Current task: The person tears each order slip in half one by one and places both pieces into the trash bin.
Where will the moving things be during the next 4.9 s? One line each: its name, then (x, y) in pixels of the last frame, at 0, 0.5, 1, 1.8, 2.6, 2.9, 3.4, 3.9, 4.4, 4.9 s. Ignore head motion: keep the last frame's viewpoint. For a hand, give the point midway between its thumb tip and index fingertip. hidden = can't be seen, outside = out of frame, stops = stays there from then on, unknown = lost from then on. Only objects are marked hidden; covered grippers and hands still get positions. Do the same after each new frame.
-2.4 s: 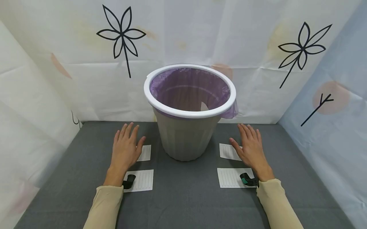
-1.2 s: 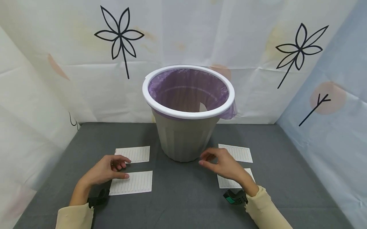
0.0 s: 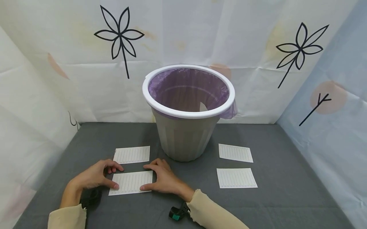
white lined order slip: (131, 183) (132, 183) (136, 174) (163, 163) (193, 151) (191, 153) (192, 155) (192, 156) stops
left hand: (119, 181) (119, 185) (129, 176) (152, 161) (184, 146) (187, 147) stops
right hand: (140, 178) (140, 183) (144, 178) (169, 161) (201, 149) (198, 151) (194, 149) (192, 149) stops

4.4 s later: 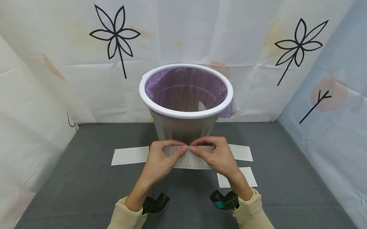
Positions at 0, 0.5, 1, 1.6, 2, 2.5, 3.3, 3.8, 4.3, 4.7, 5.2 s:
white lined order slip: (189, 158) (188, 158) (187, 159) (185, 159) (184, 159) (182, 157) (180, 156) (174, 152) (171, 151) (164, 150) (161, 149)
torn half of order slip: hidden hidden hidden hidden hidden hidden hidden hidden hidden (194, 147) (201, 152)
right hand: (189, 149) (189, 150) (187, 150) (186, 150) (186, 150) (187, 150) (189, 148) (191, 148) (193, 147) (195, 146) (201, 143)

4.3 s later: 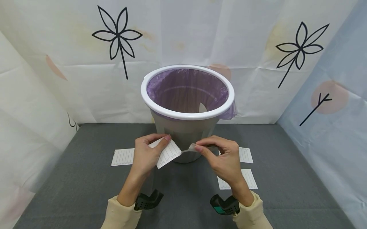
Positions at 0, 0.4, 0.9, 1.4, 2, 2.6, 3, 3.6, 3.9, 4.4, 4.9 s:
white lined order slip: (172, 152) (165, 151) (162, 150) (153, 148) (138, 111) (155, 69) (163, 60) (167, 61) (170, 65) hidden hidden
torn half of order slip: hidden (195, 148) (203, 154) (213, 151) (236, 114) (225, 74) (221, 65) (211, 67) (206, 71) hidden hidden
left hand: (169, 138) (168, 137) (163, 135) (154, 131) (139, 85) (160, 47) (165, 39) (170, 41) (174, 47) (177, 50) (178, 55)
right hand: (195, 148) (197, 148) (202, 145) (215, 140) (241, 97) (228, 53) (222, 44) (211, 49) (205, 56) (202, 60) (208, 68)

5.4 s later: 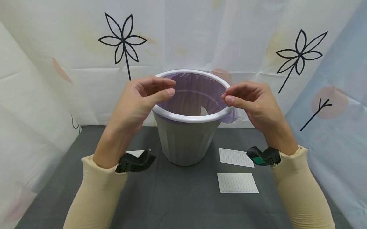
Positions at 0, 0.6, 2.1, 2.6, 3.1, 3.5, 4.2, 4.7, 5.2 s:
white lined order slip: (237, 183) (237, 183) (237, 183) (238, 183) (239, 182) (237, 183) (231, 177) (216, 170) (200, 166)
left hand: (173, 90) (185, 146) (216, 175) (227, 180) (227, 183) (227, 184) (222, 177) (205, 168) (188, 167)
right hand: (226, 98) (240, 138) (242, 168) (241, 169) (241, 178) (240, 182) (233, 174) (220, 166) (206, 162)

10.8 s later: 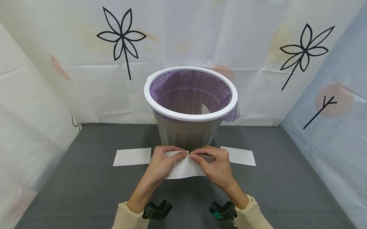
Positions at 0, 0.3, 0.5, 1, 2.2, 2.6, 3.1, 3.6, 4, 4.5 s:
white lined order slip: (188, 166) (187, 165) (186, 165) (186, 163) (179, 158) (170, 157) (164, 156) (154, 153) (155, 155) (147, 141)
torn half of order slip: hidden hidden hidden hidden hidden (202, 164) (205, 159) (213, 157) (217, 155) (229, 138)
left hand: (186, 155) (185, 154) (185, 154) (184, 153) (177, 147) (172, 145) (167, 142) (157, 139) (158, 139) (149, 123)
right hand: (190, 158) (190, 157) (190, 157) (191, 156) (195, 155) (198, 154) (202, 151) (211, 146) (216, 144) (231, 124)

